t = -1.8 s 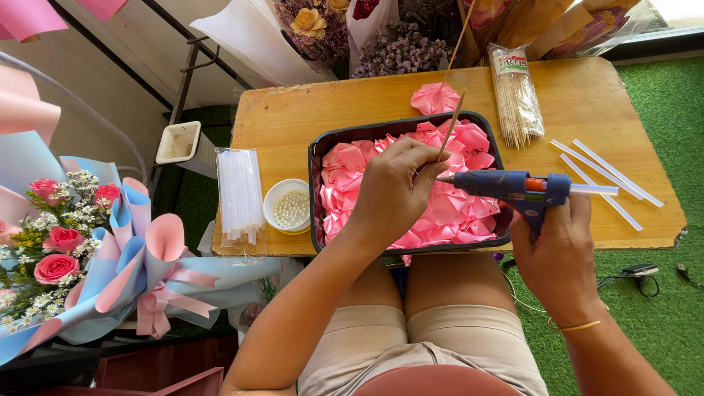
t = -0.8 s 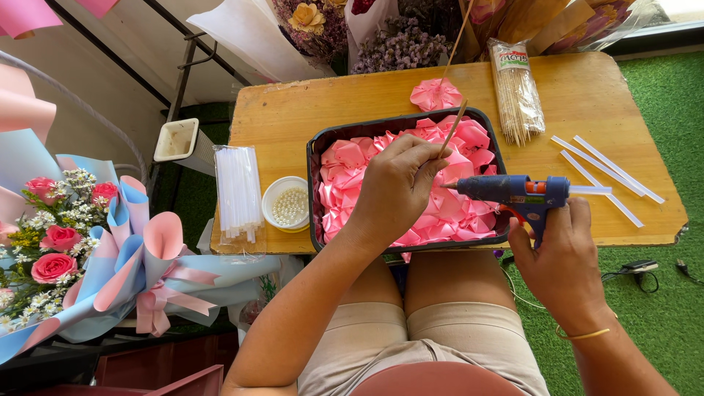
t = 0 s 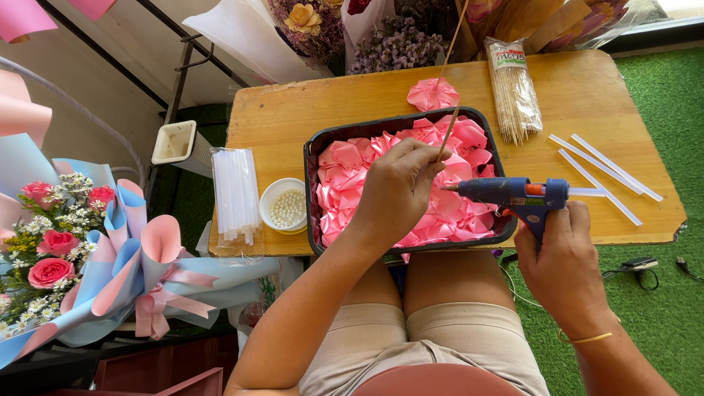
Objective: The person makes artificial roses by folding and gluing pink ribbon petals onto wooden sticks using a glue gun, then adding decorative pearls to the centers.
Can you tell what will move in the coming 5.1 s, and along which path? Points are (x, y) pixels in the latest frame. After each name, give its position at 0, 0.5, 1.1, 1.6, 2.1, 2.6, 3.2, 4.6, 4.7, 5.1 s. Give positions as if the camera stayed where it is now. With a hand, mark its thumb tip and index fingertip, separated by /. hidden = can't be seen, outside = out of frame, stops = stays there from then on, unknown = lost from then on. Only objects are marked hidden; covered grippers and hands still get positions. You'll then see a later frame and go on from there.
blue hot glue gun: (524, 196) (523, 184) (529, 183) (529, 195) (518, 191) (520, 184) (521, 190) (523, 181) (524, 181) (527, 177)
left hand: (439, 163)/(448, 151) (440, 162)/(448, 151) (441, 163)/(449, 151) (433, 162)/(446, 147) (434, 162)/(446, 148) (436, 161)/(449, 148) (432, 162)/(450, 147) (419, 173)/(450, 149) stops
right hand: (525, 229)/(540, 205) (505, 217)/(536, 202) (516, 216)/(541, 201) (521, 227)/(543, 220) (513, 224)/(529, 204) (511, 216)/(530, 201) (506, 223)/(533, 201) (518, 218)/(536, 206) (519, 218)/(537, 204) (518, 213)/(536, 198)

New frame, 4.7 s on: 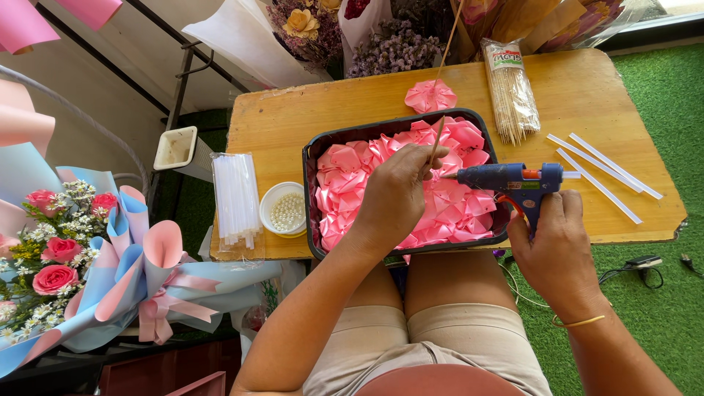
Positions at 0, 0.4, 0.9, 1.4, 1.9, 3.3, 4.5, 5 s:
blue hot glue gun: (521, 181) (524, 177) (518, 176) (520, 186) (564, 191) (571, 193) stops
pink ribbon rose on a wooden stick: (430, 174) (430, 174) (429, 177) (429, 178) (424, 181) (378, 84) stops
left hand: (415, 176)/(446, 151) (419, 175)/(446, 153) (420, 181)/(448, 157) (426, 167)/(441, 154) (416, 162)/(428, 149) (373, 60)/(379, 57) (441, 338)/(449, 341) (461, 294)/(458, 299)
right hand: (517, 218)/(534, 204) (515, 213)/(533, 198) (512, 213)/(528, 191) (507, 222)/(534, 212) (545, 220)/(551, 222) (566, 220)/(596, 205) (515, 297)/(501, 290) (514, 294)/(503, 290)

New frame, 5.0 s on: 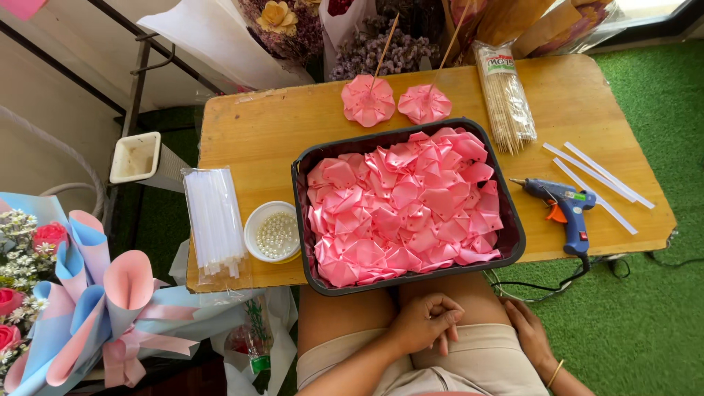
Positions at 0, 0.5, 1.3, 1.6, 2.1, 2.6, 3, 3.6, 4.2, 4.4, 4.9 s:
pink ribbon petal: hidden hidden hidden hidden hidden hidden hidden (380, 229) (451, 270) (453, 268) (444, 274)
left hand: (460, 314)/(458, 318) (455, 303)/(456, 309) (410, 272)/(408, 266) (423, 278)/(418, 272) (436, 309)/(437, 291) (424, 369)/(415, 325) (327, 196)/(337, 180) (377, 235)/(366, 220) (446, 276)/(441, 259) (447, 272)/(436, 258) (442, 275)/(429, 281)
right hand: (508, 304)/(495, 300) (512, 304)/(499, 293) (421, 294)/(428, 267) (418, 290)/(432, 281) (451, 330)/(468, 350) (417, 326)/(423, 318) (415, 325)/(420, 323) (438, 327)/(427, 321) (465, 275)/(463, 271) (486, 279)/(506, 247) (449, 285)/(447, 285)

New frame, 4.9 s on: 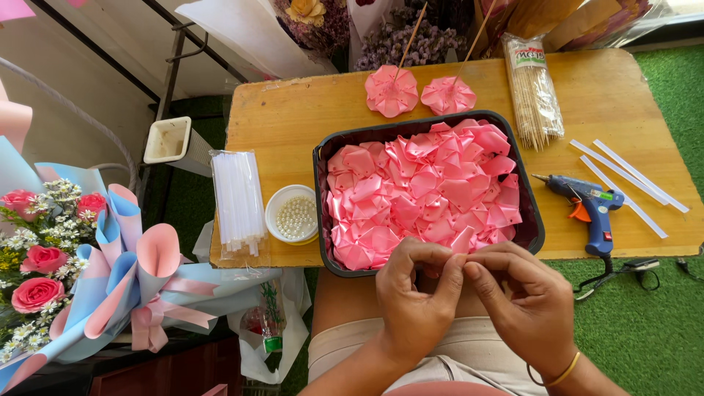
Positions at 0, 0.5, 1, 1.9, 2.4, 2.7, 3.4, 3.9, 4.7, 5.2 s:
blue hot glue gun: (592, 199) (592, 199) (592, 199) (592, 199) (592, 199) (592, 199) (635, 196) (558, 238) (559, 234) (569, 226)
pink ribbon petal: (462, 256) (463, 248) (471, 249) (476, 255) (432, 242) (410, 238) (435, 218) (437, 223) (437, 223) (444, 233)
left hand: (460, 256)/(447, 261) (467, 263)/(442, 255) (467, 265)/(458, 251) (472, 268)/(461, 256) (422, 242)/(416, 227) (405, 245)/(402, 225) (429, 233)/(433, 215) (431, 236)/(437, 219) (434, 238)/(436, 220) (439, 248)/(447, 232)
right hand: (467, 268)/(465, 269) (498, 267)/(492, 271) (479, 267)/(482, 260) (489, 270)/(488, 276) (562, 353)/(554, 342) (561, 318)/(544, 316) (587, 243)/(608, 223) (532, 266)/(564, 245) (539, 258)/(570, 229) (548, 252)/(577, 228)

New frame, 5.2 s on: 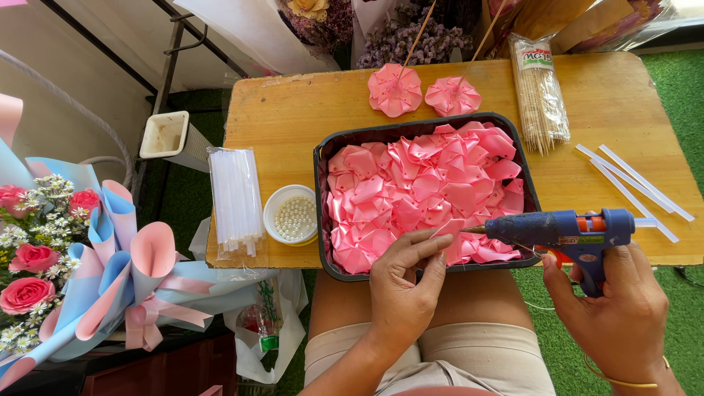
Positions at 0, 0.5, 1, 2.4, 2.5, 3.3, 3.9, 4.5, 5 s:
blue hot glue gun: (574, 234) (570, 231) (610, 208) (592, 214) stops
pink ribbon petal: (448, 239) (448, 246) (450, 247) (401, 196) (420, 177) (430, 192) (441, 216) (443, 226) (447, 235)
bare wooden skewer: hidden hidden hidden (574, 190) (592, 207) (454, 276) (535, 224) (538, 224) (548, 230)
left hand: (441, 254)/(450, 238) (441, 259)/(453, 247) (441, 257)/(450, 245) (415, 232)/(398, 196) (436, 220)/(411, 179) (437, 235)/(422, 193) (439, 249)/(440, 216) (454, 253)/(430, 202) (459, 260)/(434, 211)
right hand: (553, 259)/(583, 236) (550, 255)/(579, 257) (575, 239)/(610, 250) (601, 238)/(611, 264) (632, 276)/(635, 286) (467, 291)/(456, 279) (512, 230)/(490, 232) (510, 235)/(483, 237) (477, 258)/(477, 250)

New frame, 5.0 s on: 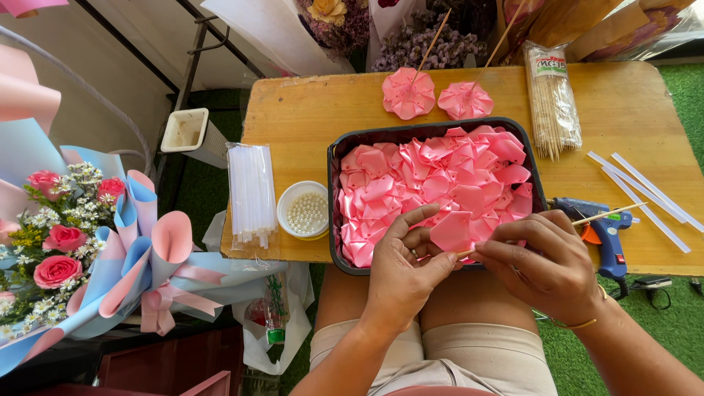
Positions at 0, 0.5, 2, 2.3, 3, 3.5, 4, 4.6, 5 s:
pink ribbon petal: (452, 231) (461, 240) (445, 245) (444, 248) (450, 258) (451, 263) (454, 262) (448, 264) (448, 265)
bare wooden skewer: (550, 229) (547, 235) (468, 259) (466, 264) (469, 275) (472, 280) (472, 279) (468, 281) (465, 279)
left hand: (462, 256)/(441, 209) (470, 261)/(442, 214) (456, 257)/(444, 243) (460, 263)/(435, 243) (468, 280)/(452, 256) (466, 281)/(455, 263) (463, 288)/(453, 263) (460, 282)/(453, 269) (461, 276)/(454, 272)
right hand: (481, 254)/(481, 246) (477, 257)/(485, 250) (475, 254)/(465, 253) (473, 264)/(466, 261) (473, 286)/(463, 275) (477, 285)/(465, 280) (478, 284)/(465, 284) (472, 287)/(464, 280) (470, 283)/(458, 280)

